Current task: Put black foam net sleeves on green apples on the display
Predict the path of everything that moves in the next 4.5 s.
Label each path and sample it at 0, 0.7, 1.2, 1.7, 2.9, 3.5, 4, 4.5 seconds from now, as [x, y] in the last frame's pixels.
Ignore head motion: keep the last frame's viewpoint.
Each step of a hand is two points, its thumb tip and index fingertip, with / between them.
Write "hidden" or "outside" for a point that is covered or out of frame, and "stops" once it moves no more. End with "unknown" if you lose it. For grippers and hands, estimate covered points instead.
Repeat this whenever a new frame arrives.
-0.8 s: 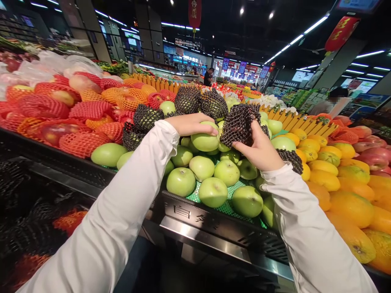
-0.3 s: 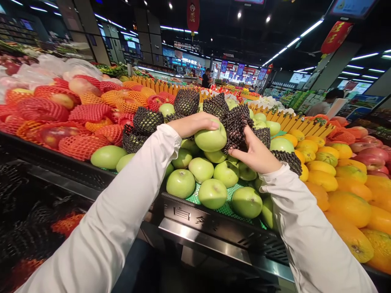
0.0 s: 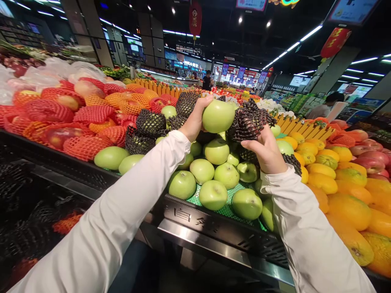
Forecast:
green apple: [218, 116] [226, 110] [230, 122] [233, 116] [239, 111] [246, 117] [256, 123] [251, 127]
black foam net sleeve: [250, 121] [237, 121] [243, 123] [242, 118] [241, 112] [244, 117] [259, 122] [250, 127]
left hand: [208, 88]/[219, 105] [228, 100]/[229, 105] [243, 137]/[238, 118] [237, 125]/[230, 113] [228, 114]/[235, 112] [237, 121]/[231, 108] [248, 146]/[239, 116] [233, 124]/[230, 121]
right hand: [239, 141]/[246, 106] [226, 158]/[223, 133] [225, 152]/[227, 126] [280, 116]/[275, 120] [236, 133]/[247, 140] [231, 142]/[244, 120] [247, 127]/[247, 116] [262, 112]/[240, 120]

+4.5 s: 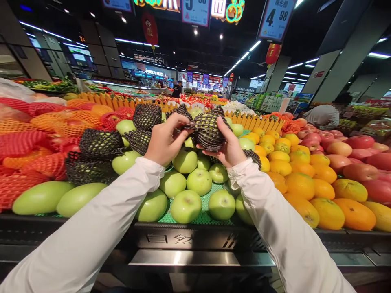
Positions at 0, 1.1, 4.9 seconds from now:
green apple: [208, 131] hidden [243, 133]
black foam net sleeve: [207, 131] hidden [243, 131]
left hand: [190, 131]/[188, 128] [189, 128]/[195, 115] [199, 132]/[198, 130]

